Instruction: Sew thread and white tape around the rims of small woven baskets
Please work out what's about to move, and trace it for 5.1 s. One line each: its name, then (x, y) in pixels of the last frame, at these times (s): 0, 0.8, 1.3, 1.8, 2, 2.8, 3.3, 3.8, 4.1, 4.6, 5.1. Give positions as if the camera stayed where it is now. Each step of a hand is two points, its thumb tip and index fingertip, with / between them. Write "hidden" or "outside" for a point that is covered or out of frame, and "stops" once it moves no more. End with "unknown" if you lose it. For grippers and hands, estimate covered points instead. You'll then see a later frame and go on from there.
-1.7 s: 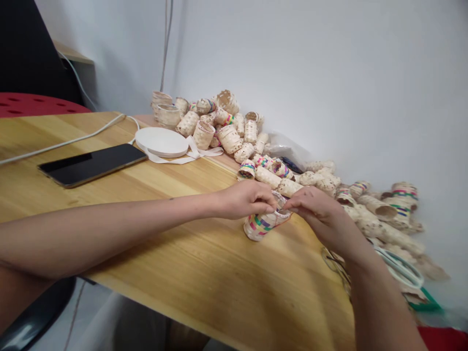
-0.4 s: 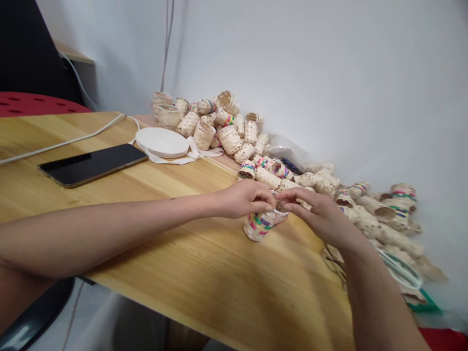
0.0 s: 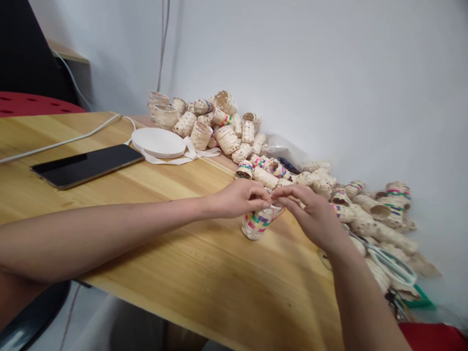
small woven basket with colored stripes: (258, 218) (257, 211) (260, 191) (261, 200) (261, 202) (256, 199) (255, 201) (261, 190) stops
needle with orange thread: hidden (264, 203) (269, 214) (270, 204) (268, 205) (262, 211) (262, 211) (268, 212) stops
left hand: (269, 206)/(268, 212) (266, 197)/(267, 201) (261, 193)/(262, 198) (265, 198)/(272, 197) (264, 198)/(269, 199) (256, 192)/(261, 194) (258, 193)/(262, 195) (262, 203)/(263, 204) (261, 205)/(263, 207) (262, 200)/(264, 201) (260, 200)/(264, 199)
right hand: (280, 200)/(274, 200) (269, 217)/(259, 223) (291, 214)/(287, 216) (274, 204)/(271, 201) (273, 205)/(269, 201) (264, 210)/(265, 204) (261, 211)/(259, 211) (273, 211)/(274, 205) (273, 212)/(273, 205) stops

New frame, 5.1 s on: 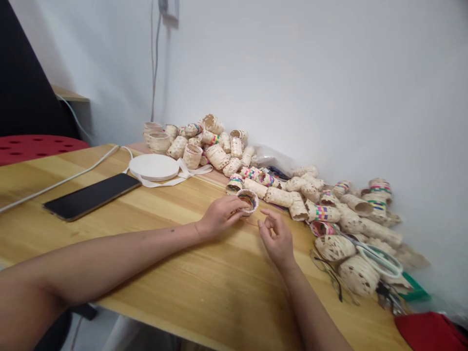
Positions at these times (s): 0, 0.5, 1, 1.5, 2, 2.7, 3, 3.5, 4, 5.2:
small woven basket with colored stripes: (246, 203) (253, 208) (251, 224) stops
needle with orange thread: (254, 223) (254, 220) (265, 220) (265, 224) (260, 221) (259, 224) (258, 225) (258, 223) (253, 224) (263, 220)
left hand: (245, 211)/(249, 209) (249, 219)/(256, 214) (251, 214)/(258, 212) (255, 218)/(257, 224) (254, 216)/(262, 212) (258, 217)/(262, 220) (257, 219)/(254, 226) (254, 214)/(252, 223) (248, 218)/(249, 226) (260, 217)/(265, 219)
right hand: (259, 223)/(258, 212) (257, 223)/(251, 221) (268, 222)/(264, 226) (269, 226)/(263, 221) (263, 224)/(260, 227) (261, 225)/(257, 228) (261, 226)/(257, 225) (261, 226)/(256, 225) (256, 225)/(252, 225) (266, 221)/(263, 219)

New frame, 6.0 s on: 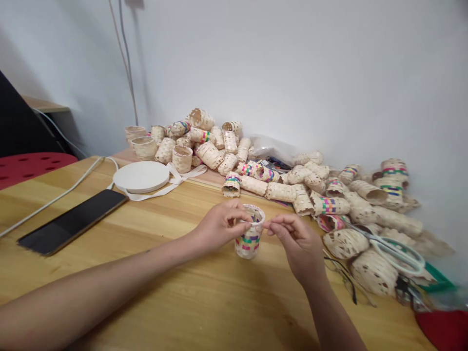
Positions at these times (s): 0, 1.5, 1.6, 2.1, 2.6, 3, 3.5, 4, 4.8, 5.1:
small woven basket with colored stripes: (249, 233) (249, 209) (247, 209) (245, 209) (244, 208) (244, 212) (246, 216) (250, 218) (248, 215) (244, 220)
needle with orange thread: (265, 225) (257, 226) (254, 228) (250, 235) (249, 231) (252, 228) (255, 231) (259, 236) (263, 225) (263, 218)
left hand: (251, 225)/(254, 229) (250, 221)/(251, 223) (248, 221)/(249, 222) (246, 221)/(245, 227) (248, 222)/(245, 228) (250, 231)/(247, 234) (257, 238)/(251, 241) (251, 232)/(248, 237) (251, 220)/(253, 223) (247, 215)/(251, 219)
right hand: (273, 224)/(271, 223) (264, 229)/(257, 227) (261, 230)/(255, 228) (253, 230)/(251, 233) (250, 229)/(250, 226) (256, 226)/(254, 223) (258, 230)/(255, 235) (272, 219)/(272, 221) (294, 239)/(295, 239) (275, 231)/(268, 227)

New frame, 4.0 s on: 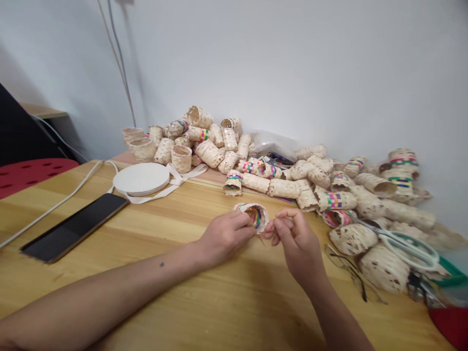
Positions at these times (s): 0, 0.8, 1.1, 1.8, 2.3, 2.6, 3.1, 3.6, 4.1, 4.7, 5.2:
small woven basket with colored stripes: (253, 217) (251, 215) (247, 220) (248, 221) (249, 221) (249, 218) (249, 211) (246, 207) (248, 212) (251, 219) (249, 217)
needle with orange thread: (263, 236) (267, 226) (266, 218) (262, 223) (261, 221) (261, 221) (256, 230) (256, 230) (258, 237) (264, 235) (265, 227)
left hand: (255, 232)/(252, 237) (254, 220)/(257, 223) (250, 215)/(254, 219) (253, 217)/(254, 221) (254, 217)/(254, 221) (255, 218)/(254, 224) (253, 224)/(247, 232) (248, 221)/(244, 228) (255, 236)/(256, 234) (259, 241)/(259, 239) (257, 238)/(256, 238)
right hand: (275, 218)/(276, 220) (301, 240)/(302, 241) (280, 232)/(272, 227) (266, 225)/(257, 221) (267, 226)/(258, 220) (269, 227)/(258, 221) (261, 231)/(254, 231) (255, 227)/(261, 223) (262, 228)/(258, 228) (269, 223)/(266, 229) (268, 224)/(268, 223)

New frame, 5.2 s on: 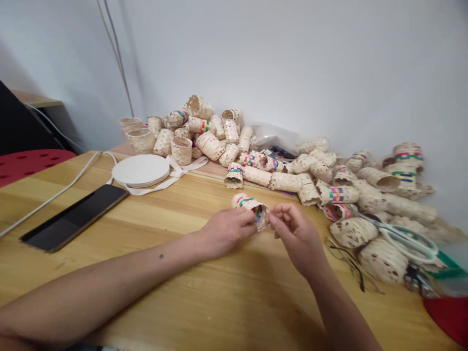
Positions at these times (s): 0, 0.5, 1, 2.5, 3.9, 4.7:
small woven basket with colored stripes: (251, 210) (256, 210) (265, 222) (251, 210) (248, 210) (251, 202)
needle with orange thread: (268, 219) (274, 218) (288, 218) (279, 218) (259, 225) (254, 232)
left hand: (258, 230)/(258, 230) (258, 224)/(255, 229) (262, 234)/(267, 241) (252, 212)/(253, 214) (251, 209)/(254, 212) (254, 215)/(255, 219)
right hand: (270, 216)/(271, 215) (297, 213)/(302, 209) (308, 199)/(309, 194) (293, 225)/(291, 220) (266, 220)/(258, 218) (261, 222)/(254, 224)

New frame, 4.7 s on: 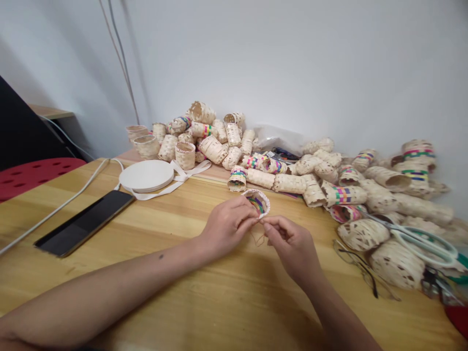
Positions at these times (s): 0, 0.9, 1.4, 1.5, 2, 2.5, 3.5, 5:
small woven basket with colored stripes: (254, 205) (254, 209) (253, 211) (252, 213) (250, 214) (252, 214) (253, 206) (253, 211)
needle with orange thread: (259, 235) (274, 215) (264, 228) (264, 232) (264, 241) (263, 241) (269, 236) (264, 221)
left hand: (258, 218)/(259, 222) (262, 226)/(257, 232) (266, 238)/(260, 238) (265, 237)/(260, 237) (265, 238)/(262, 235) (262, 235)/(261, 232) (254, 218)/(255, 223) (256, 215)/(258, 216)
right hand: (265, 225)/(259, 227) (277, 218)/(270, 215) (268, 227)/(268, 233) (269, 226)/(269, 231) (269, 220)/(267, 220) (268, 221)/(266, 225) (312, 252)/(308, 258) (269, 223)/(260, 217)

